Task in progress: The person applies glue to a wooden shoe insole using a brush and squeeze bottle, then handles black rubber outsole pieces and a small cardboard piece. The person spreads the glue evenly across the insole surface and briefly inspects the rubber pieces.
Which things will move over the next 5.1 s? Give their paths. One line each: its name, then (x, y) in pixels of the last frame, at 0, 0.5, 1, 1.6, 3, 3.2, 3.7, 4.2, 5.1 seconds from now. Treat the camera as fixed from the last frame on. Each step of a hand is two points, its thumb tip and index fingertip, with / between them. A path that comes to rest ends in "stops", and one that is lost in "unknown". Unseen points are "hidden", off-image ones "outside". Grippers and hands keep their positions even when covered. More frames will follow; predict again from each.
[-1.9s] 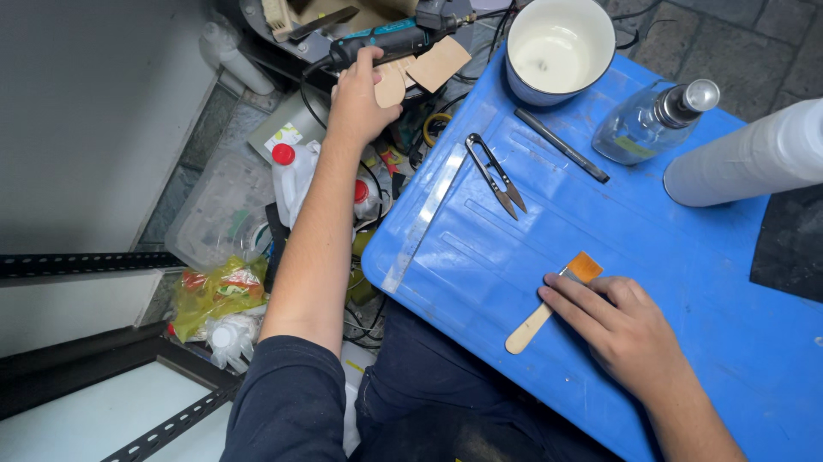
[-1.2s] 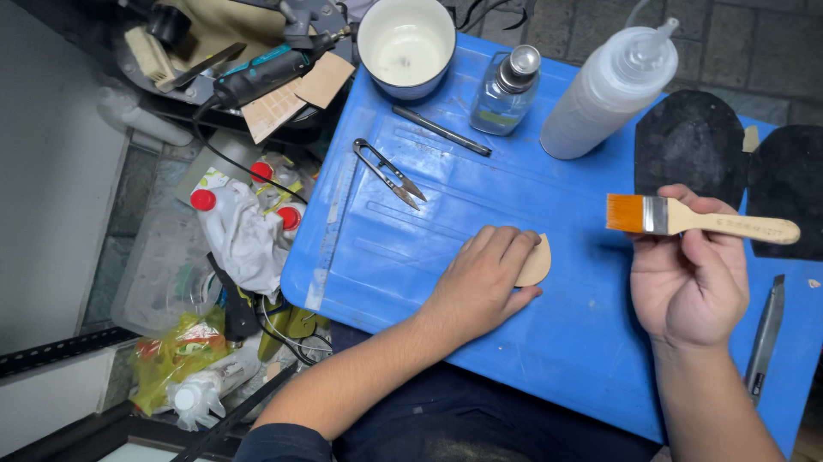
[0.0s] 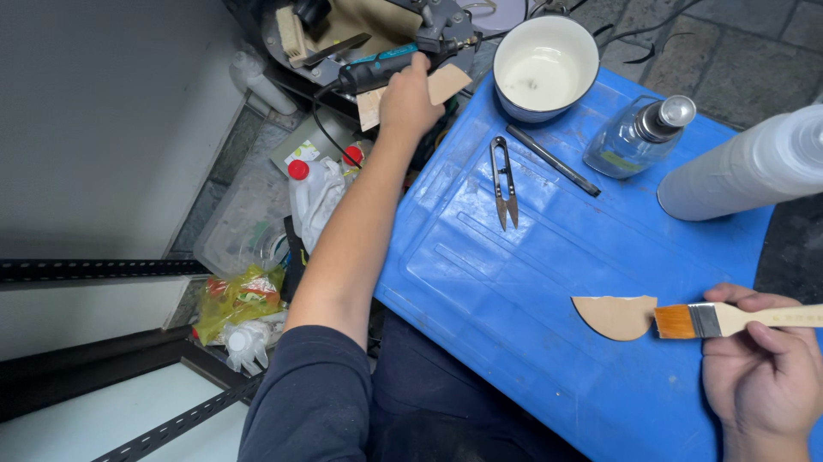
half-round tan insole piece: (616, 316) (616, 316) (616, 316) hidden (626, 326) (648, 327) (649, 327) (602, 317) (598, 295)
rectangular tan cardboard piece: (446, 83) (580, 258) (626, 273) (741, 310) stops
wooden brush with orange bristles: (742, 318) (771, 336) (792, 353) (811, 393) outside outside outside (750, 359) (739, 354)
white plastic squeeze bottle: (746, 166) (746, 166) (746, 166) outside outside outside outside (803, 278) outside
left hand: (440, 108)/(425, 65) (547, 282)/(541, 221) outside outside (617, 355)/(635, 329) (678, 380)/(655, 334) (653, 388)/(695, 289) (635, 320)/(611, 288) (608, 303)/(610, 299)
right hand: (755, 334)/(748, 323) (784, 343)/(764, 332) outside/(786, 342) outside outside outside outside outside/(804, 261) (751, 318)/(726, 300)

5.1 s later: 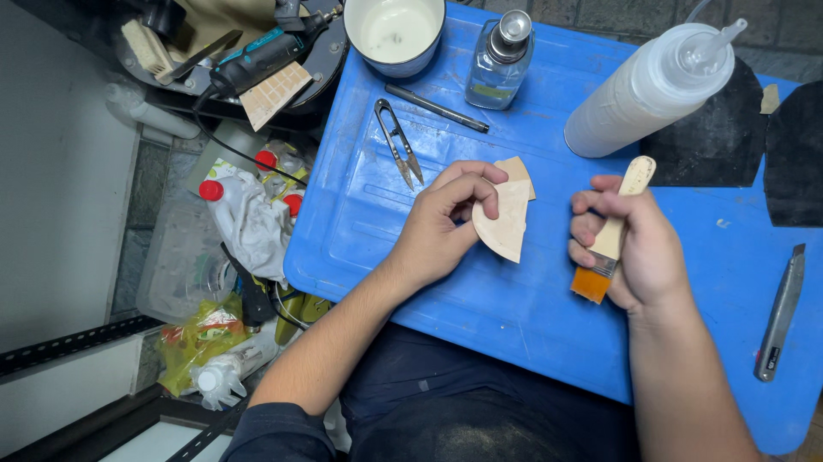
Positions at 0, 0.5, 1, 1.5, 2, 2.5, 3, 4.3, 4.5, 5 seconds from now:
half-round tan insole piece: (503, 218) (511, 212) (540, 209) (530, 196) (540, 208) (545, 218) (549, 224) stops
wooden brush with orange bristles: (613, 230) (594, 225) stops
grey metal utility knife: (781, 312) (781, 312) (759, 291) (595, 199) (589, 208) (577, 206) stops
left hand: (490, 223)/(487, 219) (506, 205)/(508, 191) (548, 172)/(550, 161) (537, 142)/(539, 141) (530, 148)/(543, 161) (541, 158)/(550, 174) (546, 169)/(551, 181) (546, 173)/(550, 185) stops
right hand: (610, 194)/(592, 184) (672, 246)/(700, 232) (745, 310)/(765, 293) (598, 209)/(591, 191) (565, 221)/(576, 189) stops

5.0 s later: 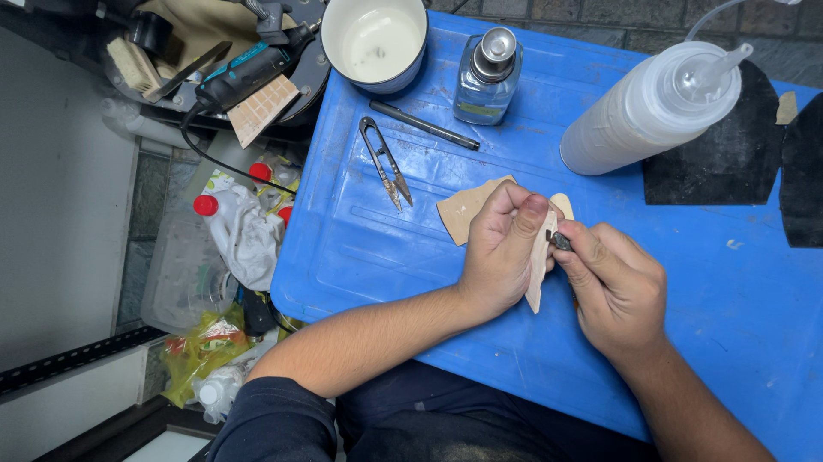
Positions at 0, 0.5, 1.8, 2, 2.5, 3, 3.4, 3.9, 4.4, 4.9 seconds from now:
half-round tan insole piece: (539, 261) (541, 265) (545, 270) (543, 270) (543, 271) (543, 272) (542, 272) (545, 277) (548, 267) (544, 267)
grey metal utility knife: (563, 244) (567, 249) (615, 246) (592, 257) (581, 257) (579, 257) (577, 255) (585, 249) (597, 258) (586, 248)
left hand: (534, 203)/(540, 215) (539, 210)/(544, 218) (543, 215)/(546, 226) (545, 211)/(550, 225) (548, 210)/(551, 225) (548, 214)/(551, 227) (549, 214)/(552, 228) (551, 220)/(556, 232) (557, 204)/(561, 227) (554, 205)/(556, 225)
right hand: (560, 249)/(560, 219) (560, 251)/(564, 220) (604, 240)/(619, 206) (573, 260)/(588, 214) (570, 265)/(570, 215) (571, 266)/(566, 220) (570, 265)/(566, 221) (576, 259)/(568, 222) (578, 260)/(578, 210) (577, 257)/(573, 213)

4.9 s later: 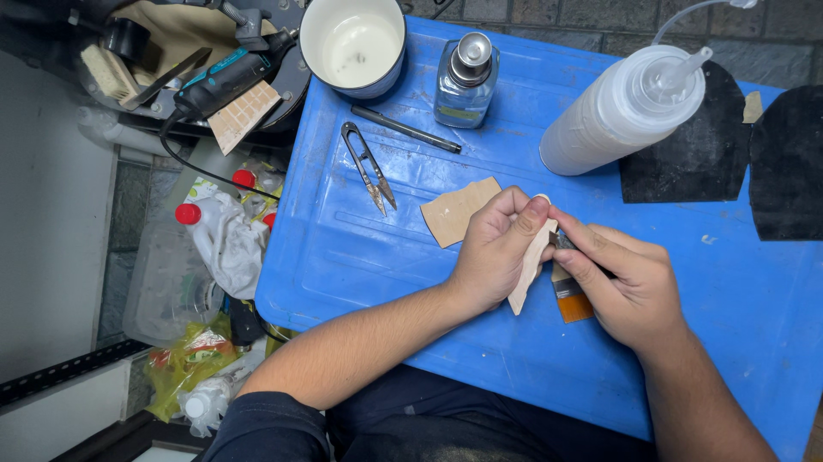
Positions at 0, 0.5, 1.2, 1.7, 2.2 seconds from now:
grey metal utility knife: (571, 245) (576, 243) (573, 246) (589, 254) (582, 251)

